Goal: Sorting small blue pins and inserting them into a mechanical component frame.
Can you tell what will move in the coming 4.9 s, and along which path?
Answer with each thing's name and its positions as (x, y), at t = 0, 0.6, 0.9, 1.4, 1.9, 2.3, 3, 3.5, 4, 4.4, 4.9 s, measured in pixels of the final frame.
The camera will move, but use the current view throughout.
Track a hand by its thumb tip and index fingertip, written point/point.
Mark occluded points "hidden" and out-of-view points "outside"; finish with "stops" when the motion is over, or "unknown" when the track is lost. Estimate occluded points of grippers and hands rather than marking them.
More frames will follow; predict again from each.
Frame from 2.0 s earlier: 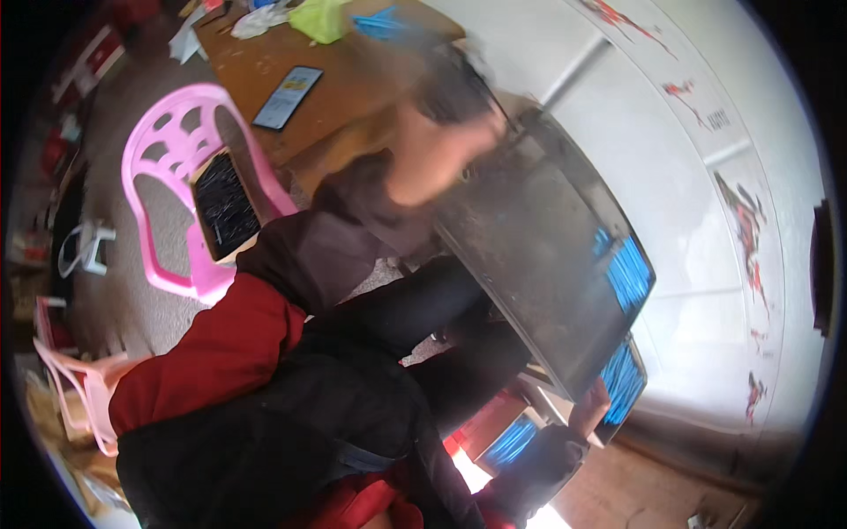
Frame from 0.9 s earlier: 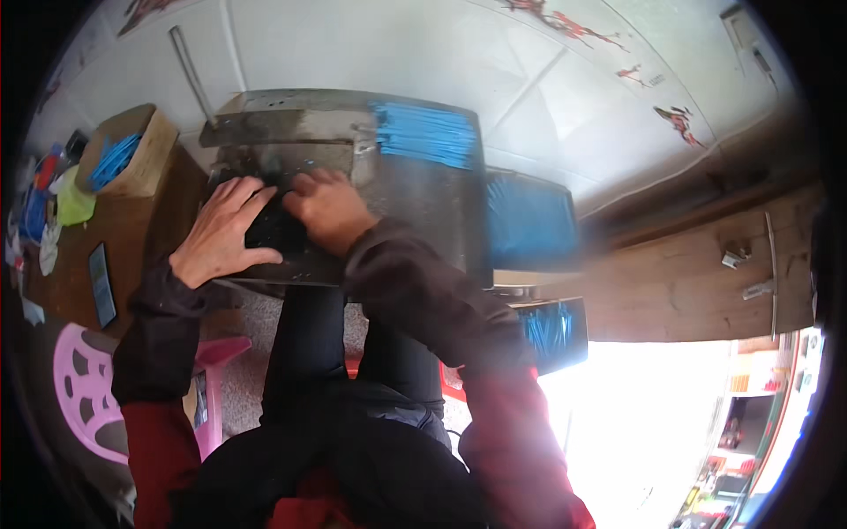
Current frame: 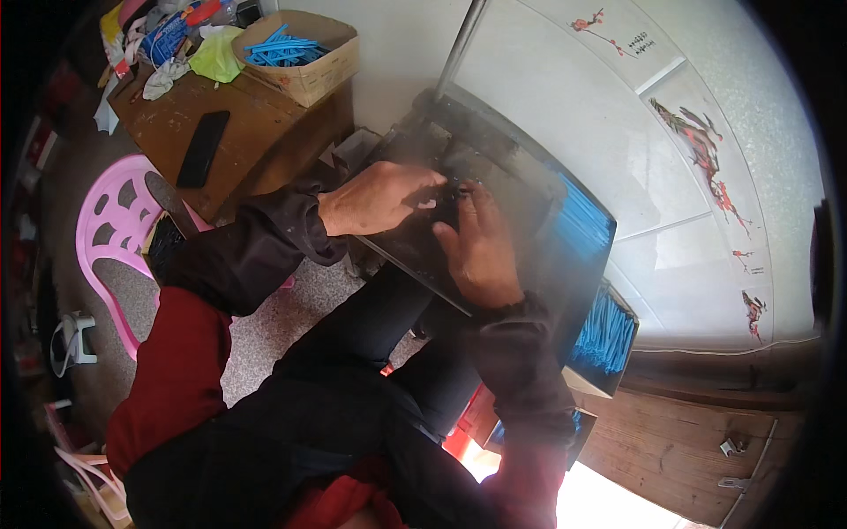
large bunch of black pins: (426, 222) (447, 214) (417, 203) (388, 169) stops
small bunch of black pins: hidden hidden hidden (507, 195) (498, 184) (497, 191) (495, 191) (499, 196) (498, 211) (497, 206) (499, 192)
left hand: (429, 207)/(440, 185) (414, 239)/(425, 179) (379, 226)/(384, 188) (529, 215)/(516, 222) (522, 210)/(524, 209) (521, 215)/(525, 210) (521, 212)/(527, 208) (522, 216)/(526, 210) (528, 230)/(530, 221) (527, 223)/(531, 216) (527, 211)/(531, 206)
right hand: (442, 231)/(465, 192) (488, 245)/(503, 203) (448, 221)/(451, 191) (553, 252)/(552, 243) (549, 234)/(543, 234) (553, 231)/(553, 232) (550, 242)/(549, 237) (555, 232)/(555, 234) (555, 247)/(559, 236) (556, 254)/(558, 240) (557, 235)/(561, 229)

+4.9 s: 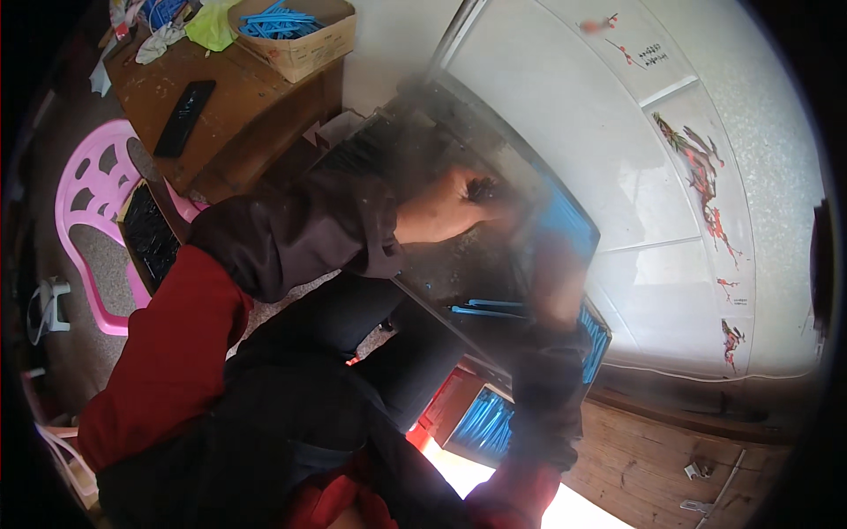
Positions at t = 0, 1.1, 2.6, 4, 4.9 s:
right hand: (538, 240)/(543, 234) (534, 243)/(536, 239) (538, 257)/(539, 255) (547, 253)/(550, 247) (531, 235)/(534, 234)

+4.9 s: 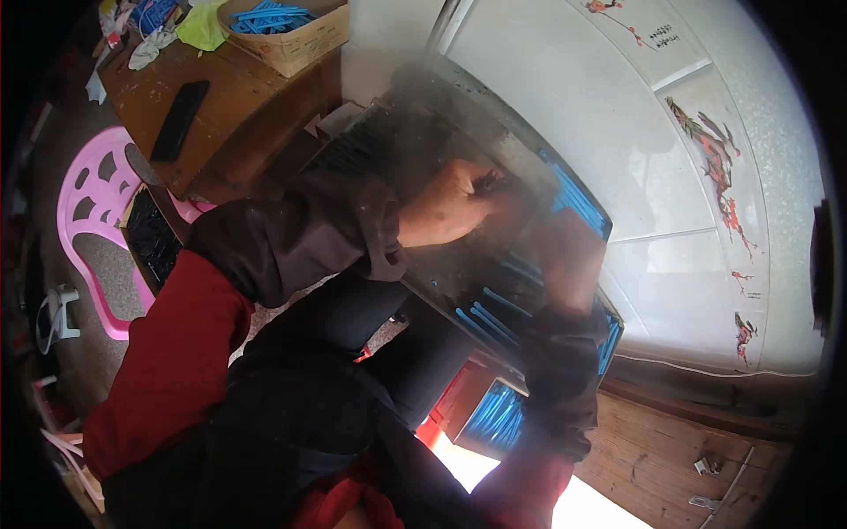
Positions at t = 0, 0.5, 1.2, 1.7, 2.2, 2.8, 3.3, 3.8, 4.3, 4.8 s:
left hand: (508, 201)/(513, 200) (510, 214)/(516, 206) (513, 205)/(518, 198) (515, 207)/(520, 202) (514, 214)/(521, 205) (511, 200)/(515, 198) (519, 217)/(528, 209) (513, 200)/(520, 194) (510, 206)/(520, 195) (513, 210)/(519, 202)
right hand: (540, 225)/(542, 224) (546, 227)/(549, 217) (537, 229)/(540, 226) (536, 230)/(537, 234) (523, 286)/(527, 287) (538, 230)/(531, 228) (552, 240)/(555, 234) (538, 230)/(535, 234) (542, 230)/(546, 229) (552, 236)/(552, 227)

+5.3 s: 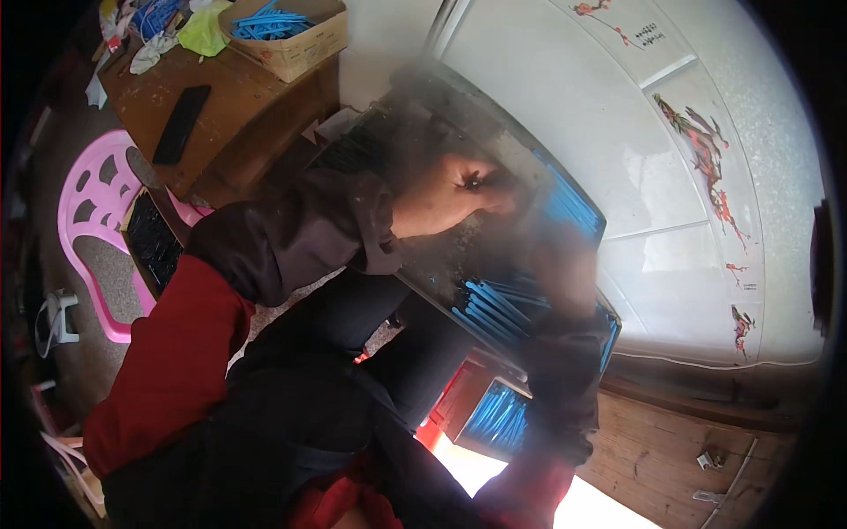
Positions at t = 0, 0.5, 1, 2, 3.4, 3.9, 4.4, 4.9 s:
right hand: (536, 243)/(539, 239) (544, 237)/(546, 230) (547, 232)/(548, 226) (536, 233)/(535, 219) (530, 234)/(527, 227) (513, 261)/(520, 244) (529, 236)/(531, 221) (550, 264)/(554, 258)

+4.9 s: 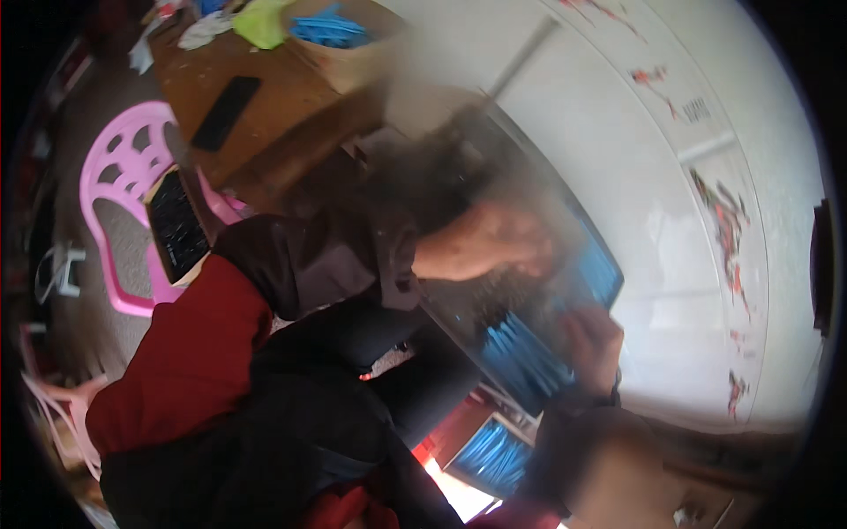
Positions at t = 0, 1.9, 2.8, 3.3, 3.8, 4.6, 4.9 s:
left hand: (537, 254)/(543, 255) (457, 161)/(470, 154) (543, 264)/(536, 267) (544, 268)/(544, 266) (538, 256)/(538, 260) stops
right hand: (570, 322)/(574, 317) (530, 278)/(534, 276) (563, 283)/(565, 282) (566, 291)/(571, 281) (559, 285)/(560, 284) (566, 280)/(570, 275) (557, 284)/(559, 285)

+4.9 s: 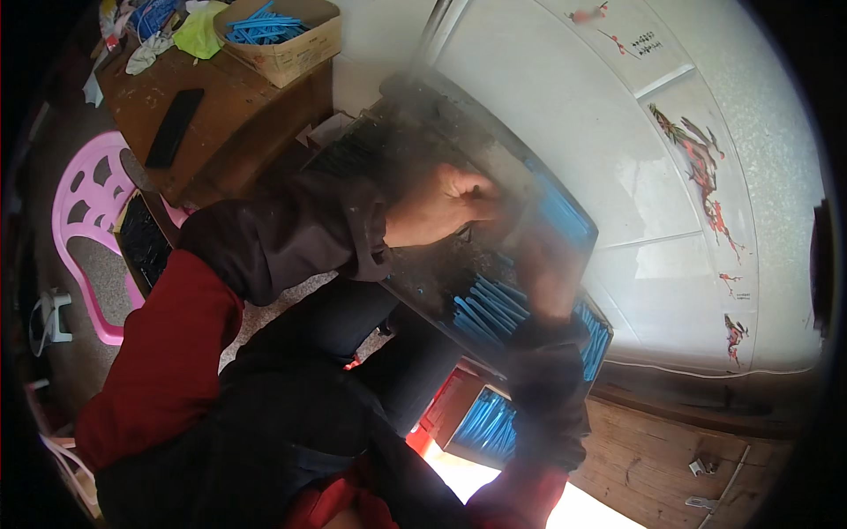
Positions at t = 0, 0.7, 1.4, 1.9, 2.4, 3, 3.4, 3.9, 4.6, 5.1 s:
large bunch of black pins: (349, 156) (349, 156) (349, 156) (349, 156) (349, 156) (349, 156) (349, 156) (349, 156) (387, 205) (357, 192)
bundle of blue sticks with black tips: (490, 309) (490, 309) (490, 309) (499, 305) (518, 313) (547, 335) hidden hidden hidden hidden
left hand: (497, 213)/(498, 213) (503, 222)/(502, 225) (497, 224)/(502, 222) (463, 282)/(491, 237) (443, 291)/(492, 247) (573, 326)/(594, 248) (437, 293)/(452, 269) (351, 227)/(379, 141) (386, 194)/(400, 178) (380, 141)/(393, 136)
right hand: (521, 238)/(522, 238) (540, 237)/(543, 225) (531, 249)/(535, 244) (479, 335)/(516, 272) (480, 296)/(500, 252) (492, 294)/(548, 281) (580, 353)/(600, 349) (593, 325)/(607, 324) (401, 226)/(427, 186) (368, 216)/(393, 177)

